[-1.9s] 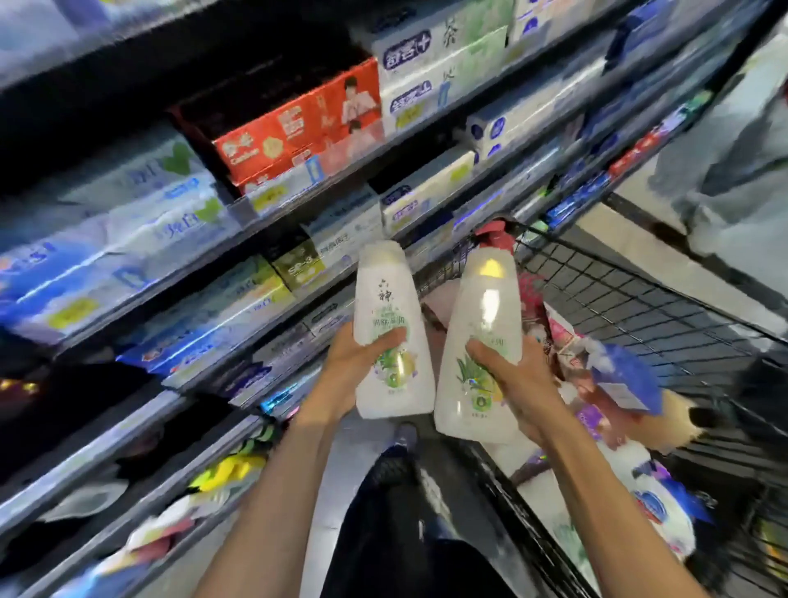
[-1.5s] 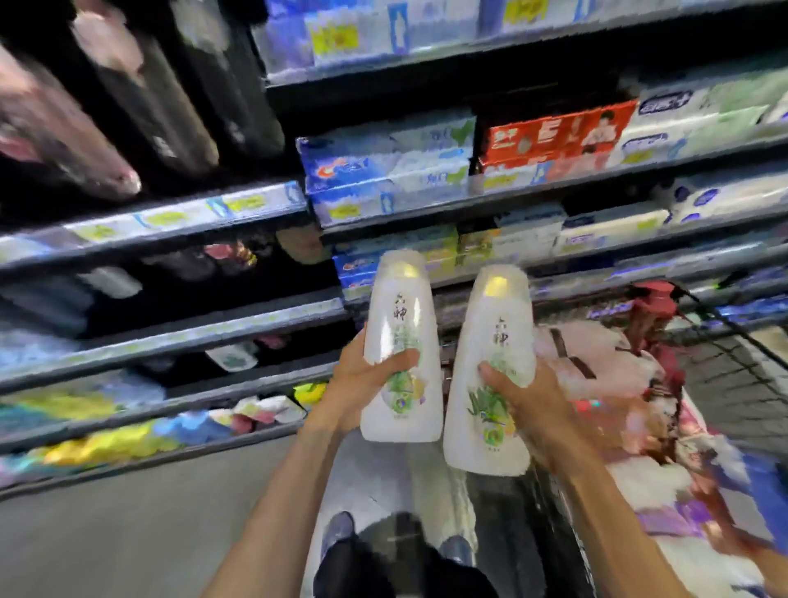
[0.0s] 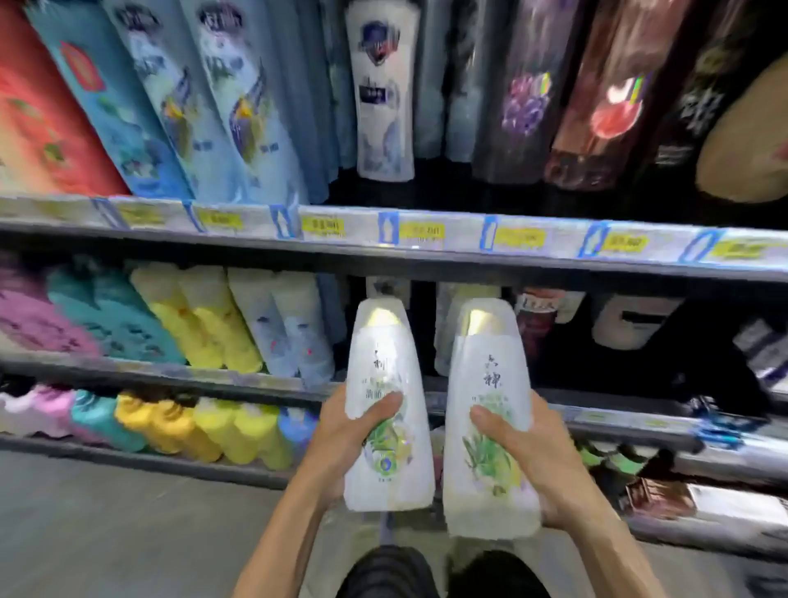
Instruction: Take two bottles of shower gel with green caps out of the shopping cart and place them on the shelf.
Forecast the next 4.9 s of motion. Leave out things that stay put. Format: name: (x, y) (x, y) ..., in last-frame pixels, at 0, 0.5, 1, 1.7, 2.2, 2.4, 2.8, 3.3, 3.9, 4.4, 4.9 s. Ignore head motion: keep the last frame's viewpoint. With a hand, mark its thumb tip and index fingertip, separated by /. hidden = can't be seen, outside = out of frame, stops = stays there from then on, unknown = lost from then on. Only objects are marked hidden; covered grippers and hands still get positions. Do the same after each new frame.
white herbal shower gel bottle with green cap: (387, 407) (395, 393) (382, 316) (382, 307) (387, 293) (389, 289) (389, 287) (385, 280) (385, 284) (377, 256) (377, 256)
white herbal shower gel bottle with green cap: (490, 420) (464, 413) (470, 406) (455, 391) (455, 390) (459, 390) (457, 392) (451, 403) (448, 405) (448, 375) (394, 329)
left hand: (401, 401)/(389, 389) (404, 386)/(396, 361) (391, 313)/(383, 300) (390, 327)/(364, 297) (391, 323)/(370, 288) (392, 318)/(374, 284) (391, 313)/(373, 287) (382, 305)/(366, 281) (388, 315)/(372, 287) (384, 373)/(380, 352) (359, 402)/(364, 381)
right hand: (467, 416)/(475, 391) (454, 404)/(457, 376) (466, 393)/(468, 369) (453, 382)/(454, 358) (456, 384)/(457, 361) (461, 385)/(462, 363) (460, 387)/(461, 365) (454, 401)/(457, 371) (456, 404)/(457, 375) (443, 377)/(457, 347) (379, 332)/(395, 316)

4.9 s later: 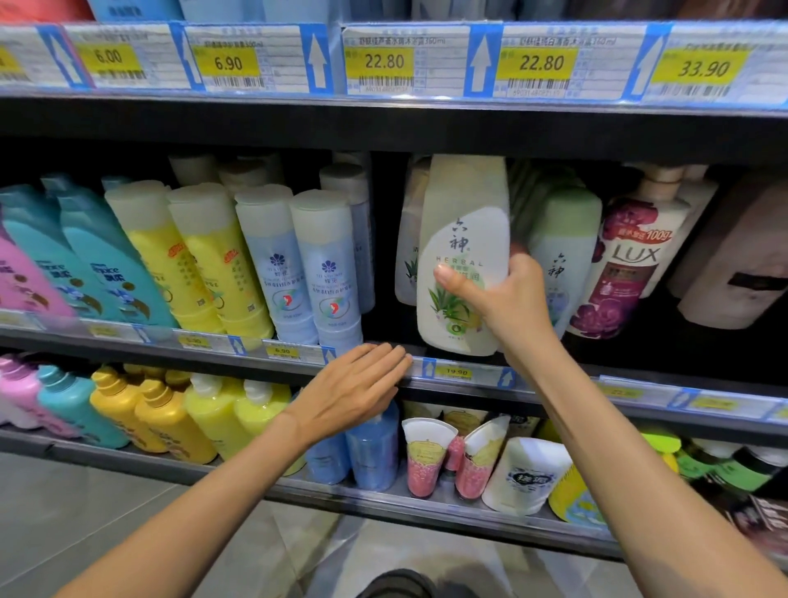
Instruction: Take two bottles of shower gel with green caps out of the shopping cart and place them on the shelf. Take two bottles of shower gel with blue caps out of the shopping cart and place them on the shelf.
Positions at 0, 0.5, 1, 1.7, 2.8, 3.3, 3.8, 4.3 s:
white herbal shower gel bottle with green cap: (463, 256) (431, 276) (435, 281) (423, 253) (441, 288) stops
left hand: (397, 377)/(405, 350) (393, 383)/(406, 355) (395, 383)/(408, 355) (392, 383)/(408, 355) outside unknown
right hand: (434, 272)/(454, 255) (410, 300)/(423, 284) (416, 320)/(448, 288) (413, 287)/(446, 269) unknown

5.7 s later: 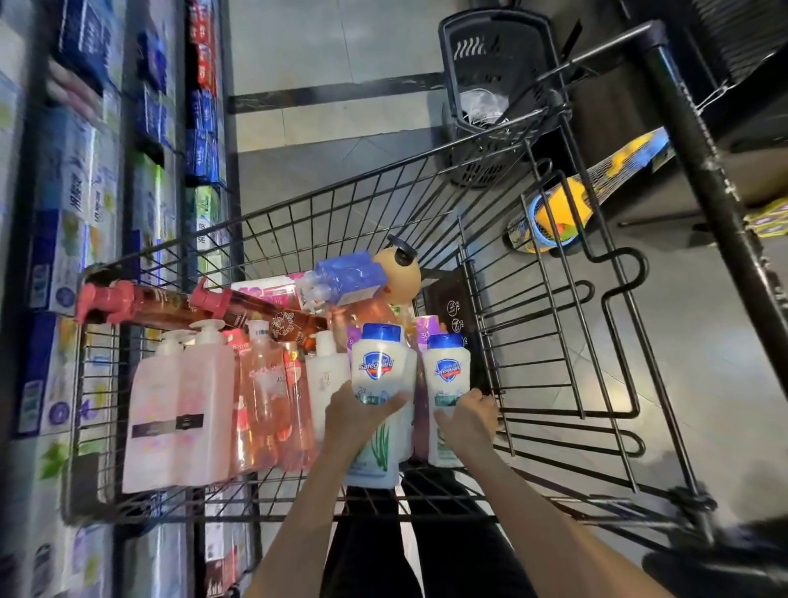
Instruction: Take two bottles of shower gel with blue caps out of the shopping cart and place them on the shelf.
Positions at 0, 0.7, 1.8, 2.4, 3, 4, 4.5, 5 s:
Safeguard shower gel bottle with blue cap: (377, 406) (342, 414) outside hidden outside outside outside outside
Safeguard shower gel bottle with blue cap: (447, 399) (438, 397) outside outside outside outside outside outside
left hand: (409, 395)/(381, 388) (350, 405)/(353, 406) outside unknown
right hand: (439, 405)/(472, 399) (412, 400)/(444, 397) outside unknown

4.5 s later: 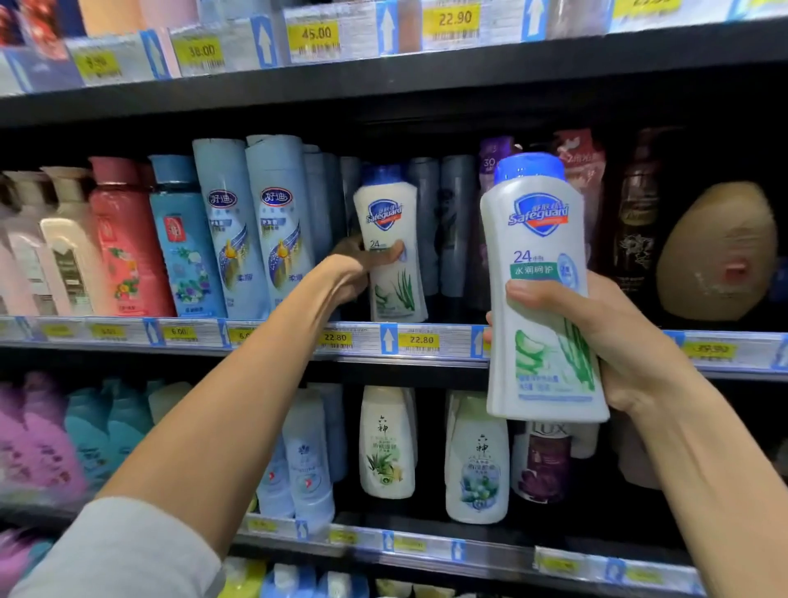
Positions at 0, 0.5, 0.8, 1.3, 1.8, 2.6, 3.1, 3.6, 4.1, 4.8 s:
Safeguard shower gel bottle with blue cap: (392, 247) (395, 247) (381, 247) (379, 248) (378, 248) (370, 249) hidden hidden hidden hidden
Safeguard shower gel bottle with blue cap: (542, 290) (525, 296) (511, 303) (489, 308) (489, 303) (433, 216) (376, 247) (372, 247) (365, 247) (360, 249)
left hand: (402, 255)/(398, 246) (427, 270)/(374, 245) (404, 269)/(365, 249) (401, 265)/(361, 245) (394, 264)/(361, 243) (370, 363)/(379, 328) (366, 362)/(378, 328) stops
right hand: (497, 310)/(499, 285) (496, 303)/(491, 287) (484, 308)/(480, 294) (465, 315)/(462, 297) (469, 309)/(465, 292) (401, 221)/(421, 207) (351, 280)/(367, 261) (368, 278)/(396, 252) (363, 277)/(389, 258) (356, 280)/(384, 259)

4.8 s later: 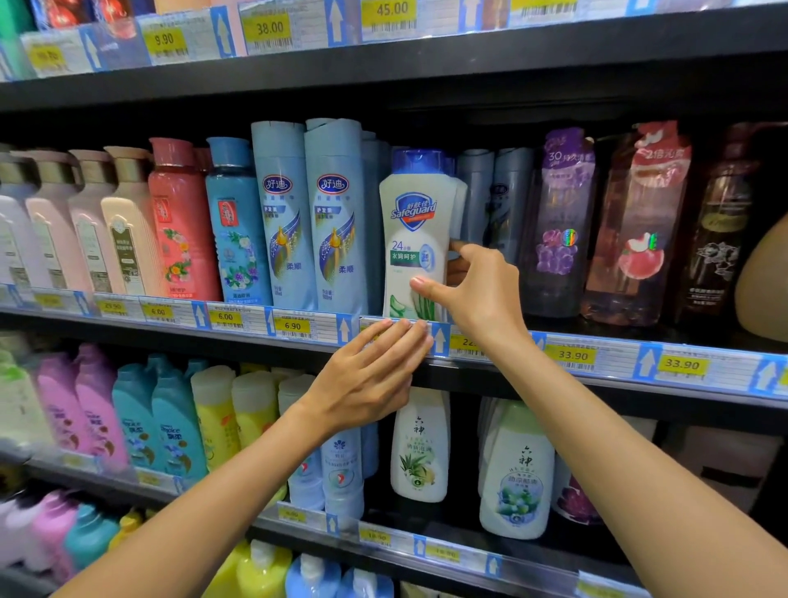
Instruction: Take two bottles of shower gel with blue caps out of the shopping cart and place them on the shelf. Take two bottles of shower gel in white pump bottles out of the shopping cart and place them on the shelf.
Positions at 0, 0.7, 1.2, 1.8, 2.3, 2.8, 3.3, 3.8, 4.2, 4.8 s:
Safeguard shower gel bottle with blue cap: (419, 243) (410, 275) stops
left hand: (408, 363)/(426, 328) (508, 384)/(509, 355) unknown
right hand: (409, 276)/(438, 254) (696, 357)/(674, 324) unknown

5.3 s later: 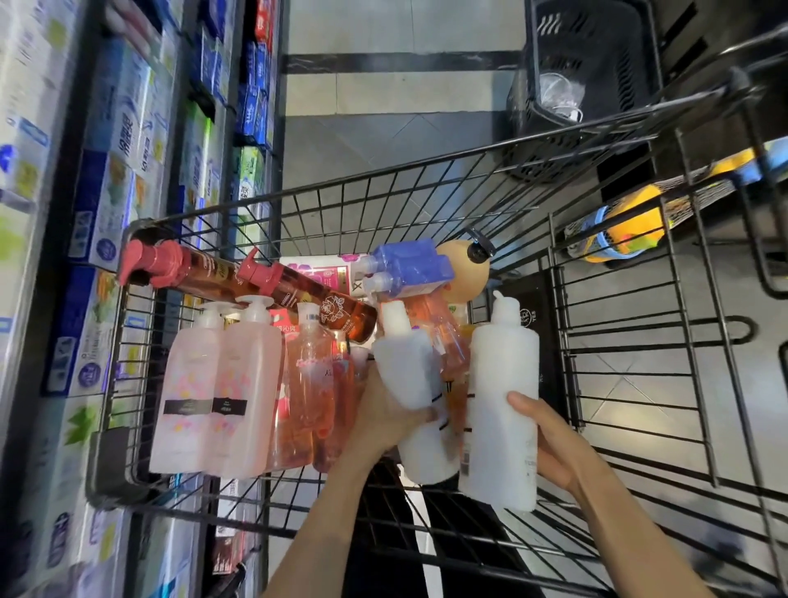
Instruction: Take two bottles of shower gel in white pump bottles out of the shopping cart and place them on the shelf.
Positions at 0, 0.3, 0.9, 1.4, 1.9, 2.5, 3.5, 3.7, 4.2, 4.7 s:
white pump bottle: (414, 395) (400, 409) (315, 434) outside outside hidden outside outside outside outside
white pump bottle: (502, 406) (536, 422) (483, 432) (372, 432) outside outside outside outside outside outside
left hand: (444, 413)/(409, 362) (402, 399)/(419, 388) (313, 434)/(344, 399) outside/(174, 555) outside unknown
right hand: (506, 409)/(473, 395) (561, 434)/(508, 415) (496, 449)/(446, 407) (339, 471)/(333, 395) outside outside outside outside outside outside

